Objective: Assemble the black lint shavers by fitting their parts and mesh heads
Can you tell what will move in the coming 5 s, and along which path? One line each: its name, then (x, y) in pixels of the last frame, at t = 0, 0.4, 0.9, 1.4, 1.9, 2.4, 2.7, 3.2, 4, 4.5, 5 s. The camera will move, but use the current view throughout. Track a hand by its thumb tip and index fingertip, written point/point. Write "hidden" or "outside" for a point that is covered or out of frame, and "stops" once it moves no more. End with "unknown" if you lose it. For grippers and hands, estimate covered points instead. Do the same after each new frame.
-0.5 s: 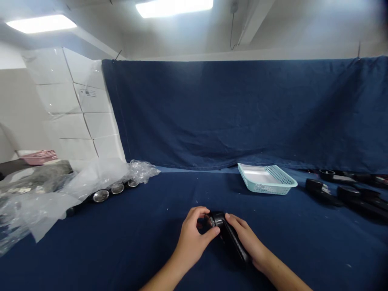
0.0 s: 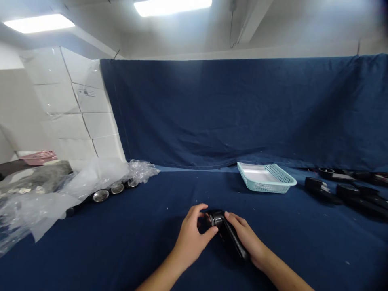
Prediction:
black lint shaver body: (230, 235) (230, 235) (230, 235) (229, 234) (230, 235) (230, 235) (230, 235) (230, 235) (229, 234) (229, 252) (228, 264)
round metal mesh head: (206, 221) (206, 220) (205, 219) (205, 219) (204, 221) (205, 221) (205, 220) (205, 221) (206, 222) (210, 222) (208, 234)
left hand: (213, 228)/(208, 208) (212, 220)/(209, 212) (211, 220)/(207, 209) (212, 229)/(212, 211) (213, 224)/(212, 214) (213, 224)/(210, 213) (213, 226)/(209, 208) (214, 233)/(210, 212) (215, 234)/(211, 214) (222, 239)/(215, 210) (222, 262)/(222, 229)
right hand: (226, 212)/(220, 215) (226, 212)/(218, 216) (226, 212)/(218, 216) (227, 211)/(219, 217) (226, 212)/(218, 216) (226, 212)/(219, 217) (227, 212)/(219, 216) (227, 212)/(219, 217) (224, 211)/(218, 219) (221, 220)/(210, 238) (213, 230)/(205, 263)

